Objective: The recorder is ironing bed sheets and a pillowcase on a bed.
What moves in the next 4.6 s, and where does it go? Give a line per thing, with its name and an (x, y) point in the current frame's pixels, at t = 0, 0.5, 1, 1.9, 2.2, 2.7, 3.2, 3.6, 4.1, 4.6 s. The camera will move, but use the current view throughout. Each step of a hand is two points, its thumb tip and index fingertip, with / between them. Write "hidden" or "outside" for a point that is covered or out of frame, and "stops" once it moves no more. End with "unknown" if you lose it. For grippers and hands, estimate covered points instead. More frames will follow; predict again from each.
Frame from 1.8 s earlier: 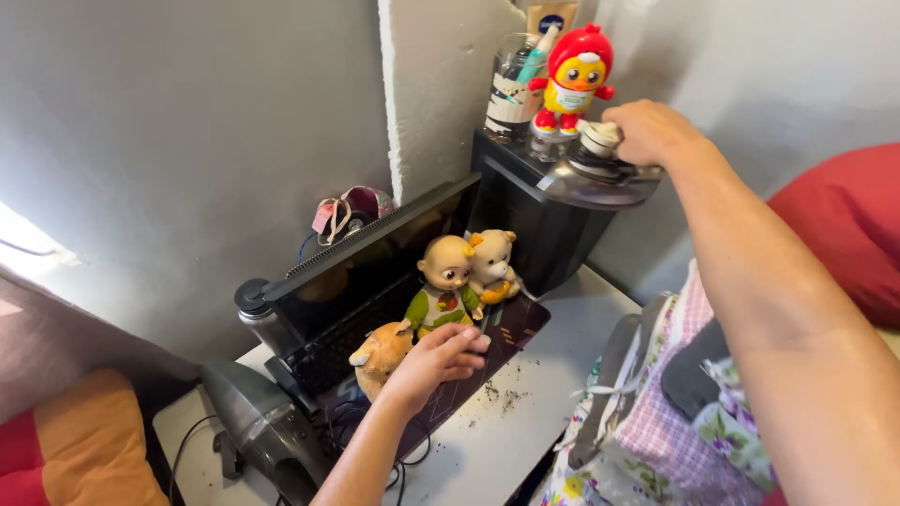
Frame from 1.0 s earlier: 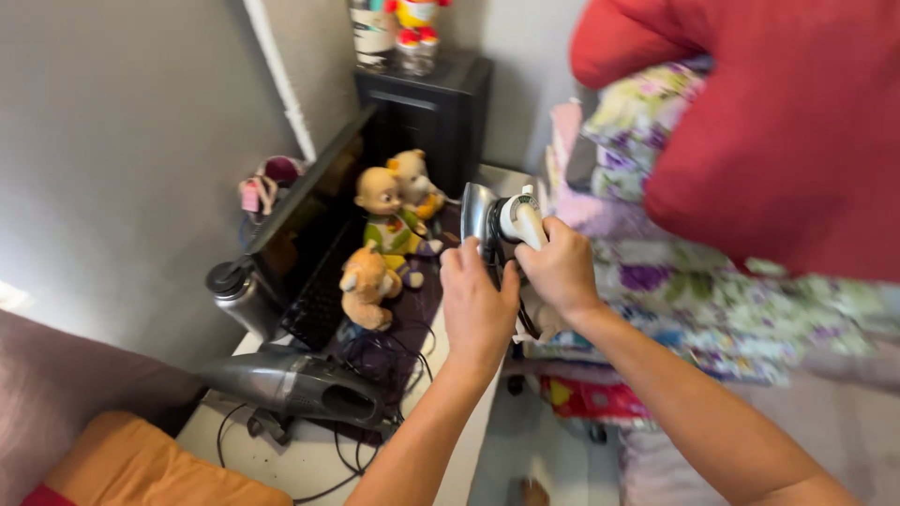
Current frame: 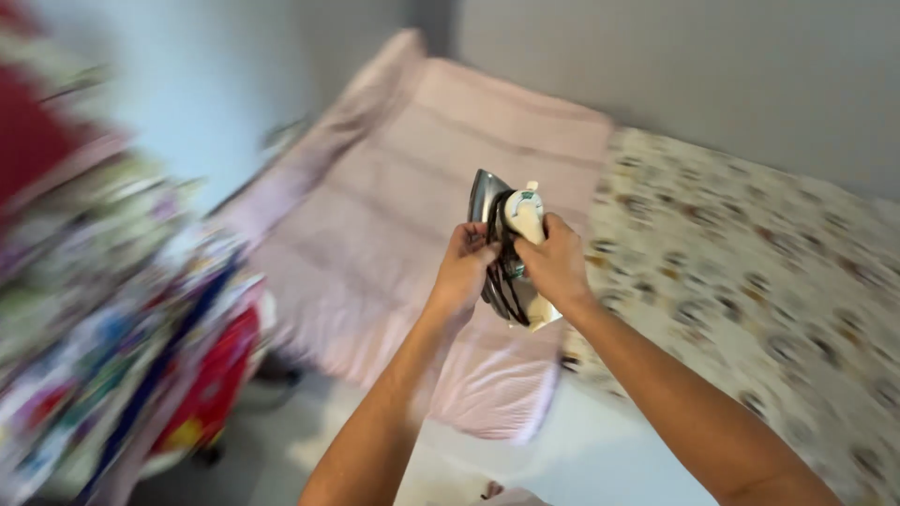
cream and silver clothes iron with black cord: (515, 253) (695, 291) (755, 246) (833, 188) (858, 180) (887, 199) (870, 180) (880, 185) outside outside
left hand: (497, 246)/(490, 230) (695, 229)/(703, 211) outside (829, 125)/(817, 143) (892, 109)/(875, 127) outside outside (867, 154)/(861, 156) (722, 218)/(718, 219) (665, 139)/(651, 131)
right hand: (519, 237)/(529, 237) (684, 285)/(706, 283) (753, 220)/(784, 210) (850, 188)/(856, 182) (874, 165)/(876, 181) (894, 178)/outside (896, 177)/(891, 191) outside outside outside

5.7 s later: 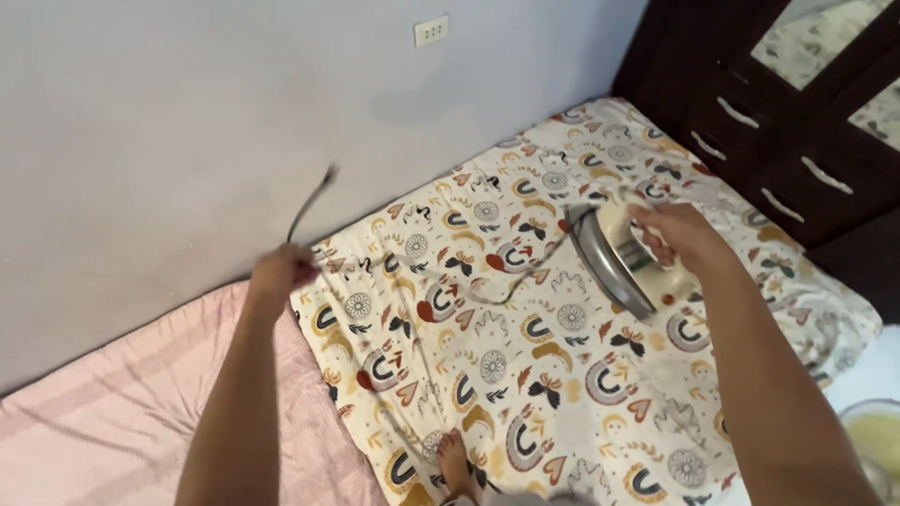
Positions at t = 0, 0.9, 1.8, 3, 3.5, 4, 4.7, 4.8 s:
cream and silver clothes iron with black cord: (627, 257) (598, 140) (552, 160) (441, 213) stops
left hand: (297, 251)/(307, 254) (345, 126)/(356, 134) (455, 159)/(458, 164) unknown
right hand: (632, 208)/(642, 229) (595, 147)/(611, 161) (546, 172)/(560, 181) (486, 237)/(487, 235) (469, 239)/(474, 238) (469, 244)/(472, 246) (489, 213)/(492, 217) (491, 207)/(493, 209)

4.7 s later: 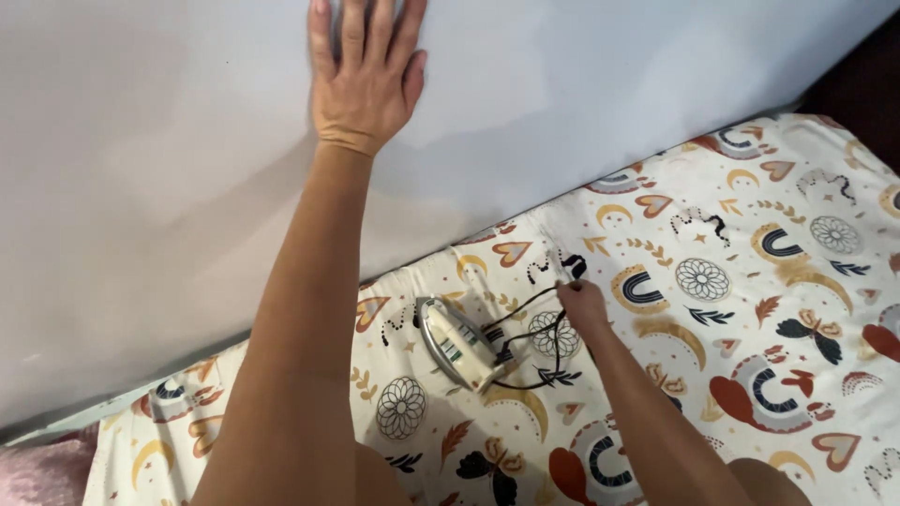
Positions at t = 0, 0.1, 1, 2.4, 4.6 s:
cream and silver clothes iron with black cord: (458, 346) (458, 346) (458, 346) (458, 346) (500, 327)
left hand: (409, 58)/(408, 4) (408, 55)/(407, 1) (410, 48)/outside (406, 64)/(408, 2) unknown
right hand: (556, 289)/(560, 295) (566, 283)/(570, 286) (631, 73)/(638, 29) outside (492, 330)/(504, 316)

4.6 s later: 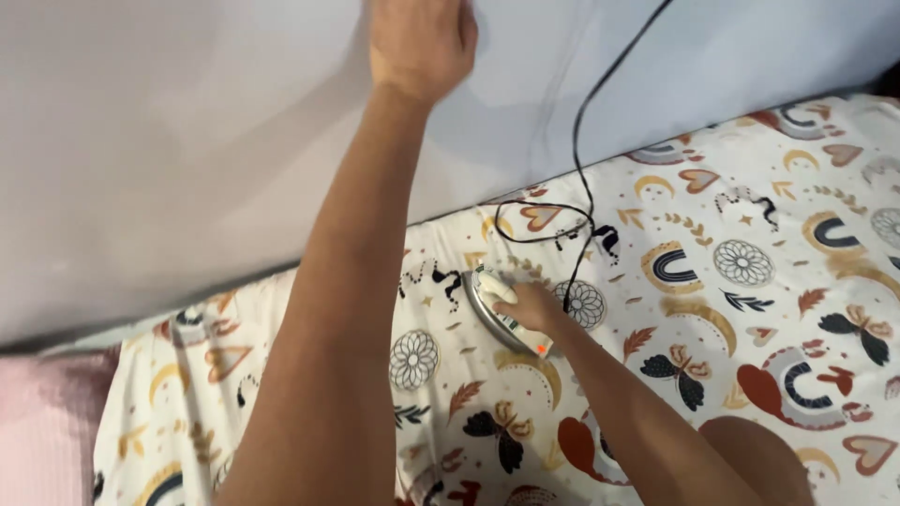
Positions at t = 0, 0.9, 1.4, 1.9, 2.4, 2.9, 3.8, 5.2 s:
cream and silver clothes iron with black cord: (506, 312) (418, 328) (405, 311) (338, 325) (355, 378) (348, 370) (357, 389) (343, 380)
right hand: (494, 311)/(509, 300) (397, 333)/(419, 317) (370, 317)/(390, 301) (279, 328)/(321, 317) (293, 363)/(337, 376) (295, 361)/(340, 372) (314, 370)/(347, 390) (304, 352)/(334, 376)

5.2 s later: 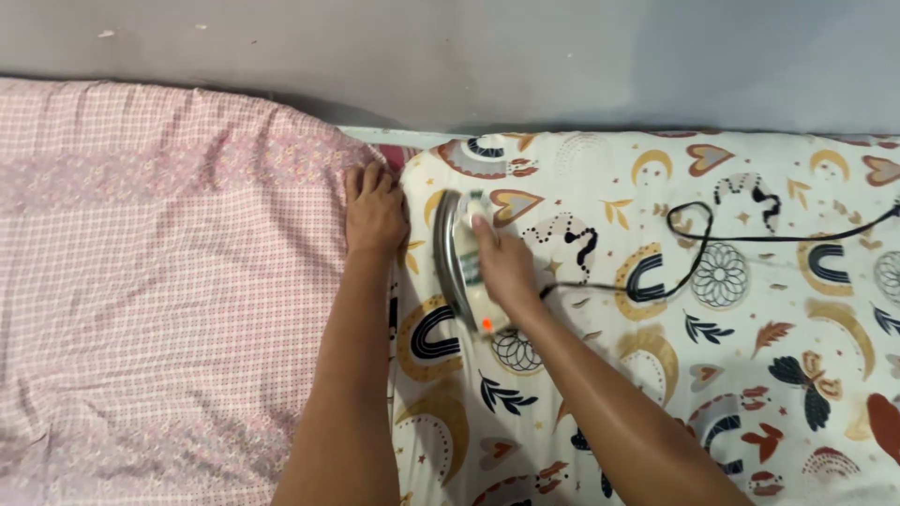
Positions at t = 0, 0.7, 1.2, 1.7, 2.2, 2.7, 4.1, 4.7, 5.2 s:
cream and silver clothes iron with black cord: (468, 261) (603, 261) (570, 216) (566, 251) (584, 236) (580, 230) (430, 264) (512, 301) (466, 321)
left hand: (401, 200)/(397, 192) (397, 202)/(396, 197) (479, 212)/(465, 176) (476, 219)/(462, 183) (455, 219)/(438, 181) (408, 210)/(389, 179) (295, 183)/(303, 171) (298, 183)/(303, 174) (302, 183)/(298, 171)
right hand: (477, 218)/(482, 254) (607, 213)/(602, 245) (586, 169)/(581, 218) (580, 211)/(586, 250) (590, 184)/(598, 208) (583, 159)/(601, 201) (417, 223)/(445, 232) (514, 262)/(526, 266) (457, 295)/(474, 301)

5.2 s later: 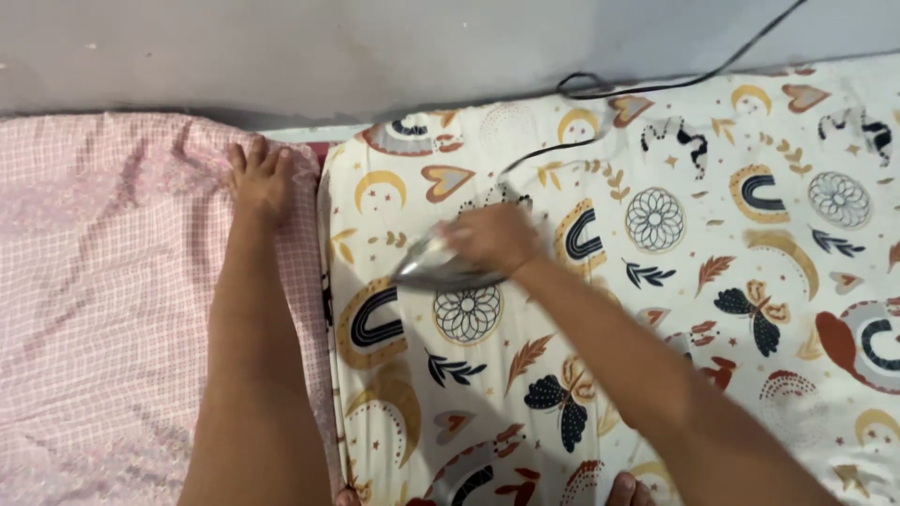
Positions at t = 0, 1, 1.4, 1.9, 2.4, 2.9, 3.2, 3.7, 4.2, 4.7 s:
cream and silver clothes iron with black cord: (456, 254) (390, 273) (374, 241) (413, 244) (388, 214) (556, 234) (550, 183) (589, 230) (606, 193) (640, 234)
left hand: (288, 155)/(283, 149) (282, 164)/(289, 156) (278, 157)/(294, 153) (290, 163)/(289, 155) (300, 168)/(285, 155) (390, 182)/(374, 165) (480, 209)/(468, 171) (476, 216)/(463, 178) stops
right hand: (443, 230)/(461, 237) (377, 280)/(392, 261) (356, 226)/(391, 217) (393, 222)/(429, 214) (378, 192)/(411, 182) (548, 208)/(587, 213) (545, 157)/(581, 163) (582, 204)/(613, 208) (603, 170)/(636, 180) (636, 203)/(666, 217)

